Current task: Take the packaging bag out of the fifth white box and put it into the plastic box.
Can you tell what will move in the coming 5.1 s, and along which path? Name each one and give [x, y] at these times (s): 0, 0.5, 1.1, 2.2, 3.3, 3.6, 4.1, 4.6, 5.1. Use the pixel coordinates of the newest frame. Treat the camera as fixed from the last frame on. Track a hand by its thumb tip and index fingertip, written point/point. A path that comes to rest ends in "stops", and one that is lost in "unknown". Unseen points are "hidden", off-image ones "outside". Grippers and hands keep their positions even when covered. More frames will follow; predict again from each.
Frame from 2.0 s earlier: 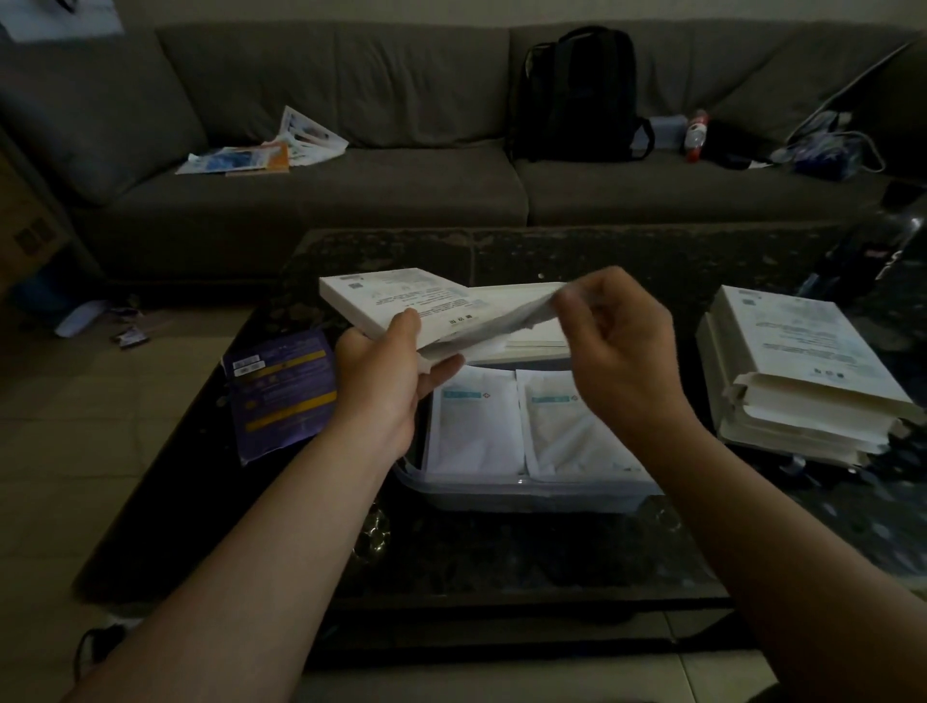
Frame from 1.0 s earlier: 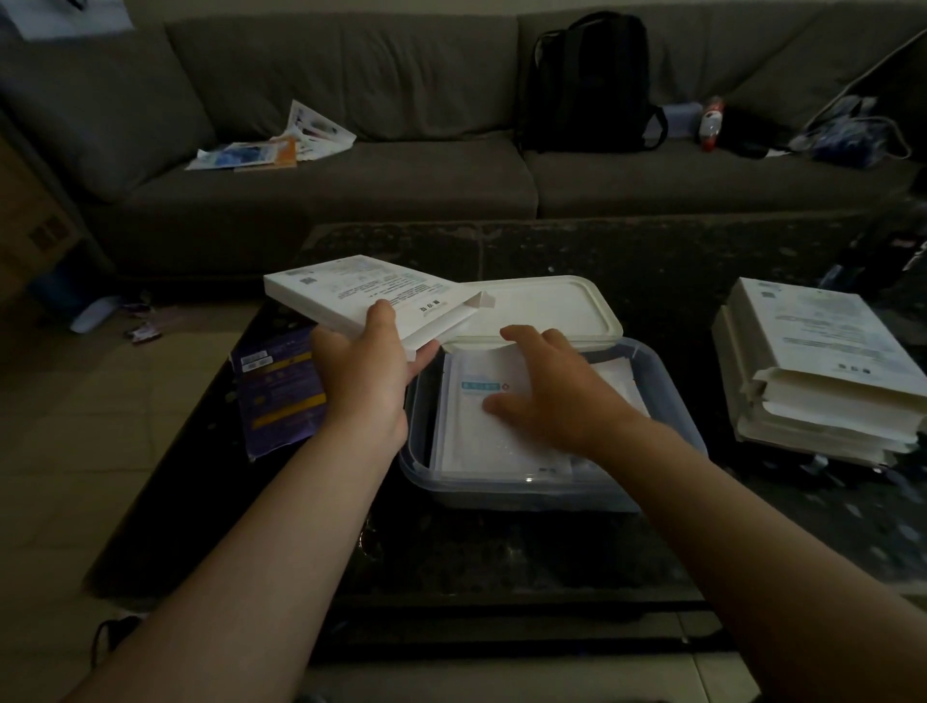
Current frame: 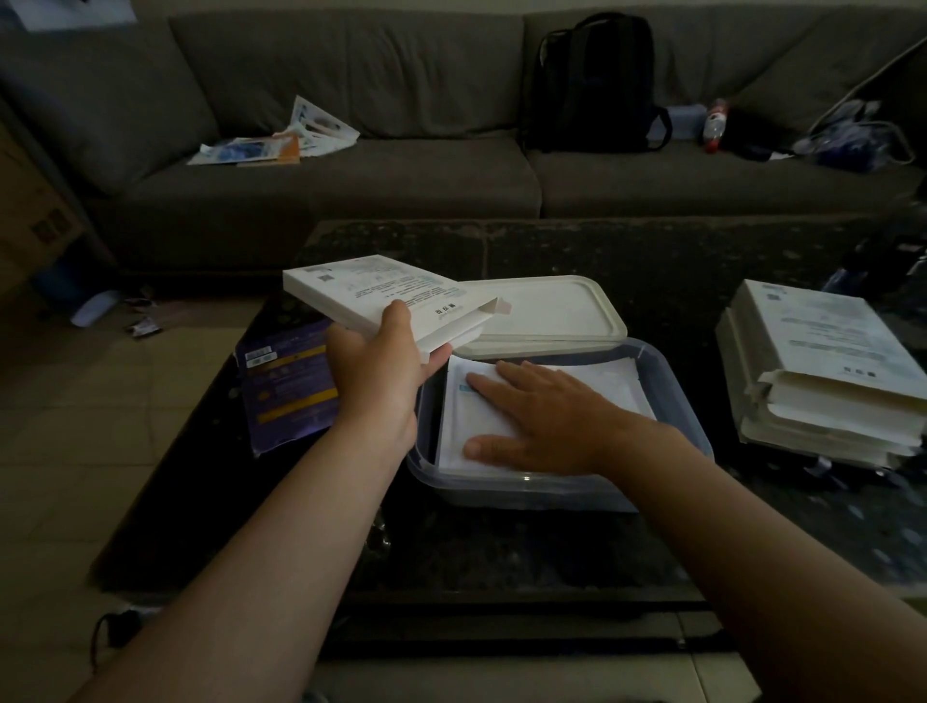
white cardboard box: [391, 296] [416, 302] [466, 301] [438, 290] [426, 281] [426, 283] [437, 291] [447, 298] [451, 298]
white sachet with teal label: hidden hidden hidden [608, 345] [591, 415] [601, 425] stops
left hand: [397, 307]/[372, 303] [397, 297]/[391, 303] [440, 302]/[443, 302] [442, 305]/[403, 293] [434, 298]/[394, 287] [433, 300]/[393, 287] [422, 296]/[408, 295] [423, 295]/[425, 295] [429, 297]/[429, 297]
right hand: [468, 446]/[470, 371] [469, 387]/[482, 345] [488, 369]/[491, 334] [662, 292]/[662, 271] [523, 428]/[536, 369] [524, 434]/[537, 373] [517, 364]/[524, 328] [492, 355]/[493, 309] [476, 364]/[466, 325]

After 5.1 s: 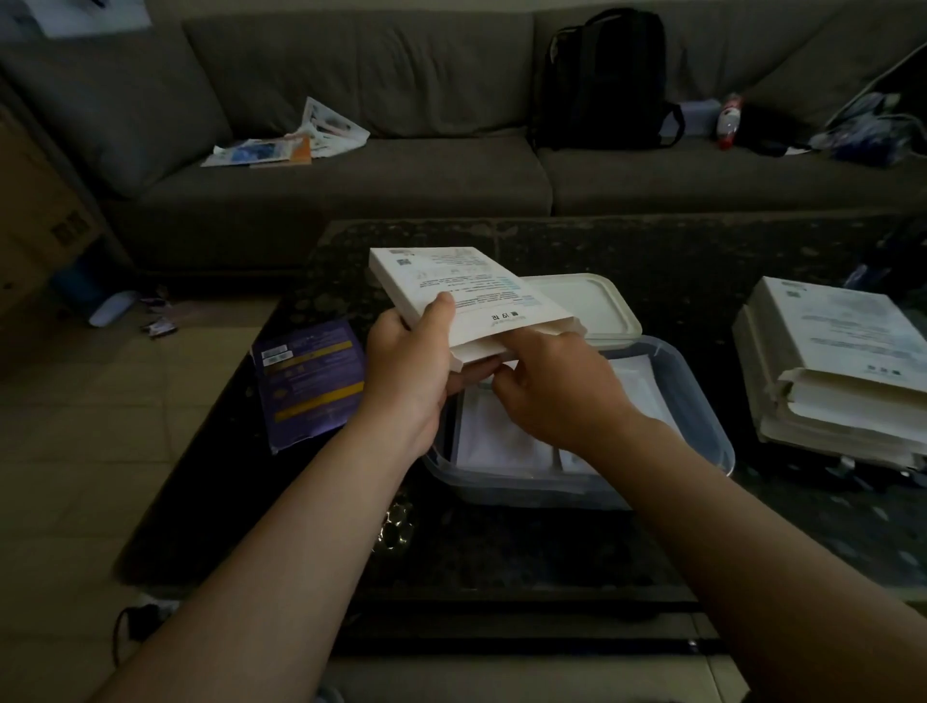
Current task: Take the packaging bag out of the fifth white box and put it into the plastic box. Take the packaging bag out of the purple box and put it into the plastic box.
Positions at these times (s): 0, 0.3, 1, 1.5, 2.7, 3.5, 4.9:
white cardboard box: [469, 296] [474, 285] [855, 274] [899, 311] [884, 328] stops
purple box with yellow stripes: [311, 381] [311, 381] [311, 381] [311, 381] [311, 381] [318, 377] [431, 295]
left hand: [445, 295]/[444, 296] [454, 286]/[458, 281] [819, 256]/[810, 284] [842, 312]/[864, 332] [642, 265]/[629, 238] [276, 384]/[288, 386] [400, 322]/[405, 304]
right hand: [491, 363]/[482, 323] [563, 316]/[563, 322] outside outside [751, 258]/[733, 265] [305, 395]/[324, 375] [464, 352]/[441, 321]

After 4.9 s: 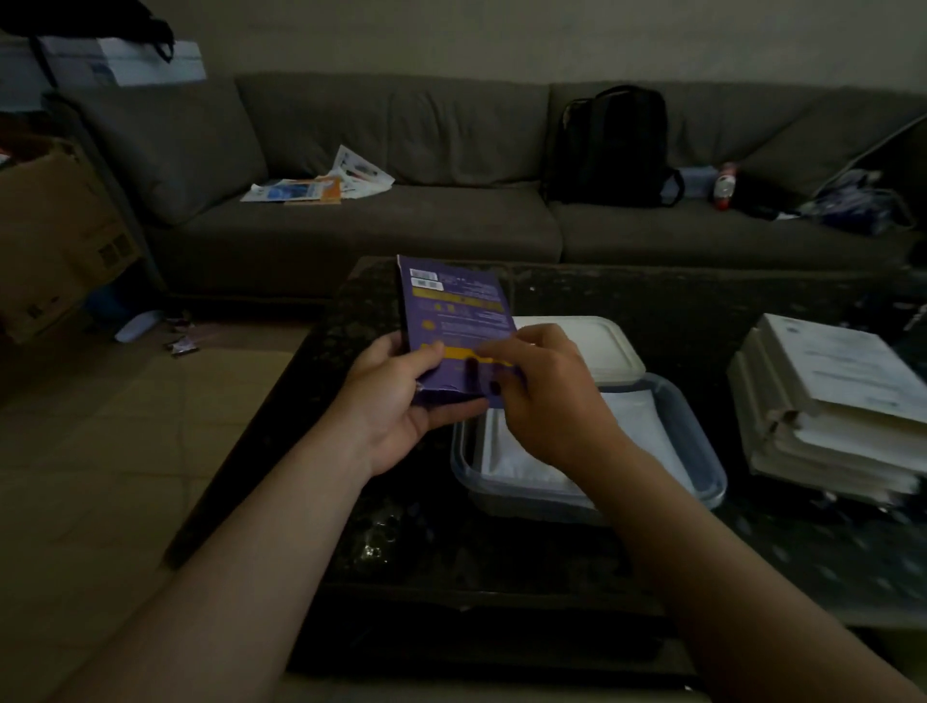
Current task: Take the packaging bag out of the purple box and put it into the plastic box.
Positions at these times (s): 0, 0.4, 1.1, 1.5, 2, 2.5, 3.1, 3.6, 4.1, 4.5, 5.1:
purple box with yellow stripes: [458, 328] [515, 340] [516, 342] [519, 345] [526, 353] [504, 342] [467, 323] [474, 315] [478, 322] [489, 330] [502, 339]
left hand: [441, 347]/[444, 332] [504, 358]/[502, 346] [505, 361]/[499, 345] [506, 367]/[498, 349] [511, 373]/[503, 354] [491, 358]/[486, 346] [468, 343]/[454, 325] [489, 353]/[468, 329] [493, 355]/[494, 336] [494, 339]/[501, 337] [497, 346]/[504, 337]
right hand: [495, 376]/[475, 348] [543, 395]/[528, 384] [550, 398]/[537, 387] [546, 404]/[536, 401] [549, 407]/[539, 399] [553, 404]/[548, 394] [535, 413]/[529, 394] [518, 363]/[544, 378] [525, 385]/[539, 359] [550, 386]/[614, 309] [558, 368]/[582, 324]

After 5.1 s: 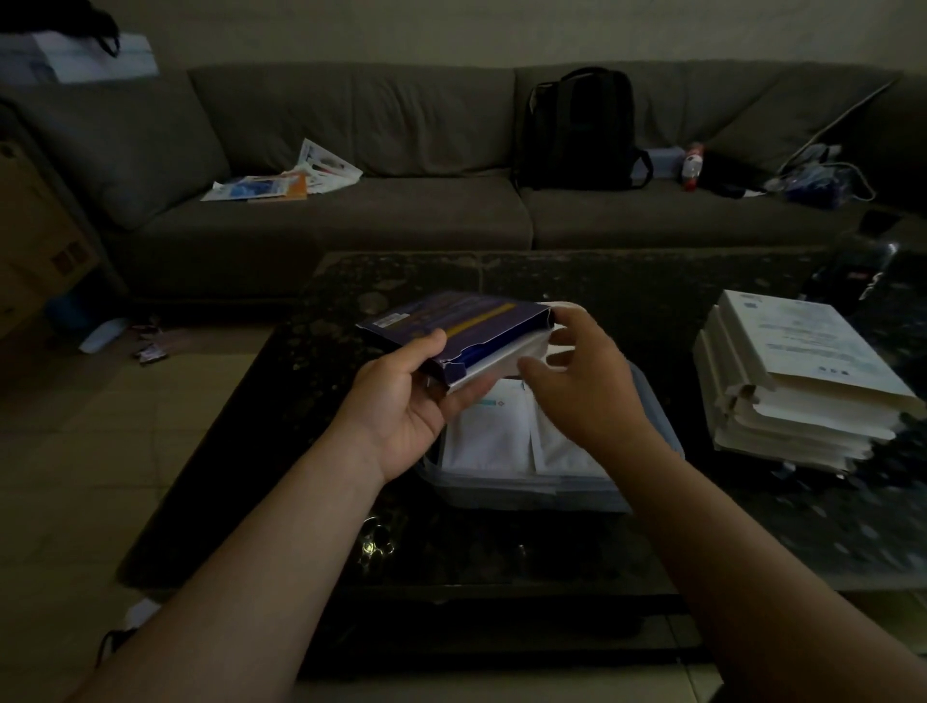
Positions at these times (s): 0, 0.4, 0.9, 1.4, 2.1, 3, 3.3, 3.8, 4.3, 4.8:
purple box with yellow stripes: [459, 329] [466, 335] [451, 331] [411, 320] [410, 319] [411, 328] [387, 328] [381, 334] [390, 330] [344, 326]
purple-bordered sachet: hidden hidden hidden hidden hidden [471, 338] [457, 346] [451, 367] [488, 347] [548, 377]
left hand: [448, 336]/[458, 326] [450, 339]/[459, 329] [444, 339]/[454, 327] [429, 331]/[429, 322] [440, 338]/[424, 329] [457, 353]/[442, 335] [436, 358]/[421, 349] [426, 369]/[408, 347] [437, 366]/[421, 347] [405, 349]/[370, 332]
right hand: [514, 355]/[536, 309] [567, 321]/[551, 314] [555, 331]/[543, 303] [455, 370]/[448, 377] [478, 347]/[469, 353] [453, 341]/[459, 361] [465, 349]/[475, 360] [491, 380]/[481, 351] [558, 324]/[550, 318] [619, 349]/[618, 345]

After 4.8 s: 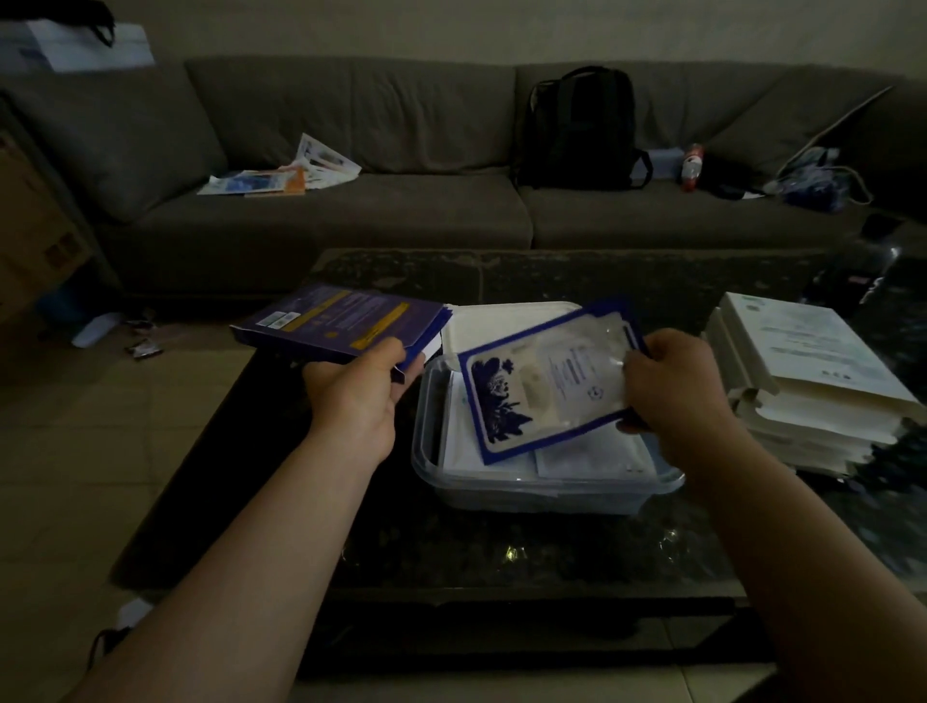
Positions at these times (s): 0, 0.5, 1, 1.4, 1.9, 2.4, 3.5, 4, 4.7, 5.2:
purple box with yellow stripes: [345, 325] [357, 321] [364, 316] [369, 316] [375, 313] [385, 316] [428, 310] [416, 302] [407, 305] [388, 297]
purple-bordered sachet: [555, 380] [544, 425] stops
purple-bordered sachet: hidden hidden hidden hidden hidden hidden [505, 349] [508, 350] [503, 352] [548, 329]
left hand: [406, 349]/[371, 331] [416, 343]/[375, 322] [421, 340]/[384, 320] [424, 341]/[392, 321] [430, 342]/[395, 321] [435, 344]/[401, 321] [475, 366]/[441, 335] [467, 360]/[418, 324] [459, 358]/[414, 322] [446, 348]/[408, 318]
right hand: [623, 350]/[622, 347] [579, 408]/[610, 371] [486, 444]/[493, 386] [484, 436]/[490, 376] [488, 446]/[489, 387] [485, 423]/[496, 387] [488, 354]/[499, 370] [504, 357]/[508, 362] [517, 370]/[504, 353] [602, 312]/[596, 307]

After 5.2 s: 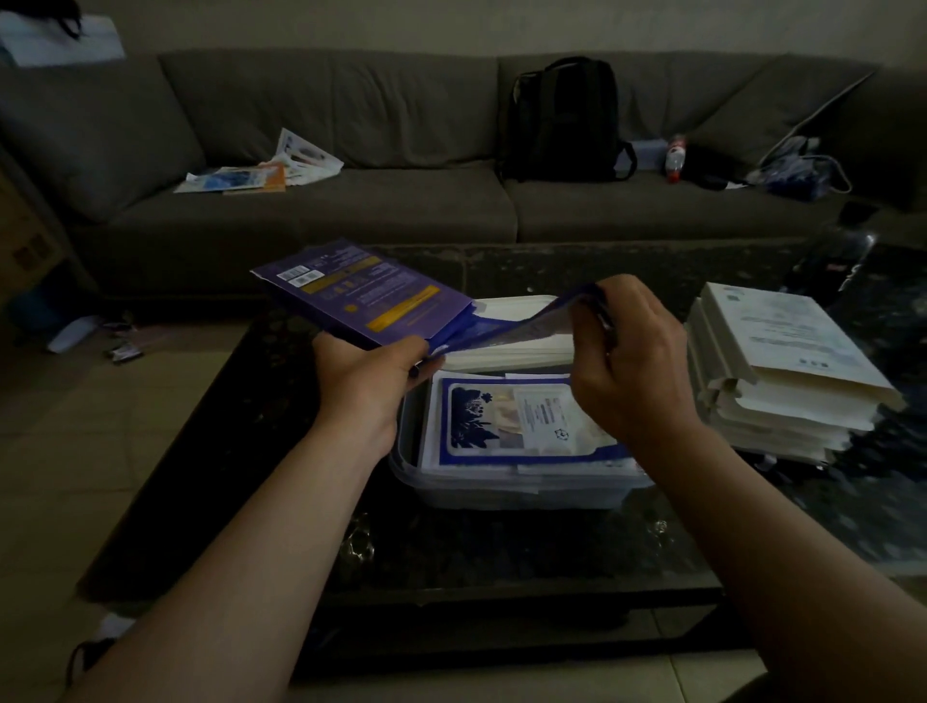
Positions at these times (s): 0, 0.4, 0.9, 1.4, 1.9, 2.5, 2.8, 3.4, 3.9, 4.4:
purple box with yellow stripes: [362, 294] [326, 294] [331, 293] [363, 297] [386, 298] [415, 303] [421, 301] [403, 298] [370, 301] [371, 306]
purple-bordered sachet: [514, 325] [558, 350] [526, 411] [519, 419] [519, 427] stops
left hand: [424, 345]/[384, 315] [394, 334]/[344, 313] [396, 334]/[344, 309] [419, 340]/[380, 313] [436, 344]/[400, 317] [458, 359]/[434, 325] [462, 361]/[431, 320] [450, 353]/[416, 321] [429, 350]/[382, 325] [426, 353]/[385, 332]
right hand: [577, 306]/[572, 300] [627, 316]/[620, 321] [570, 380]/[604, 339] [469, 412]/[470, 361] [461, 439]/[460, 383] [494, 342]/[488, 355] [494, 346]/[490, 357] [495, 343]/[496, 348] [547, 347]/[548, 347] [516, 375]/[503, 339]

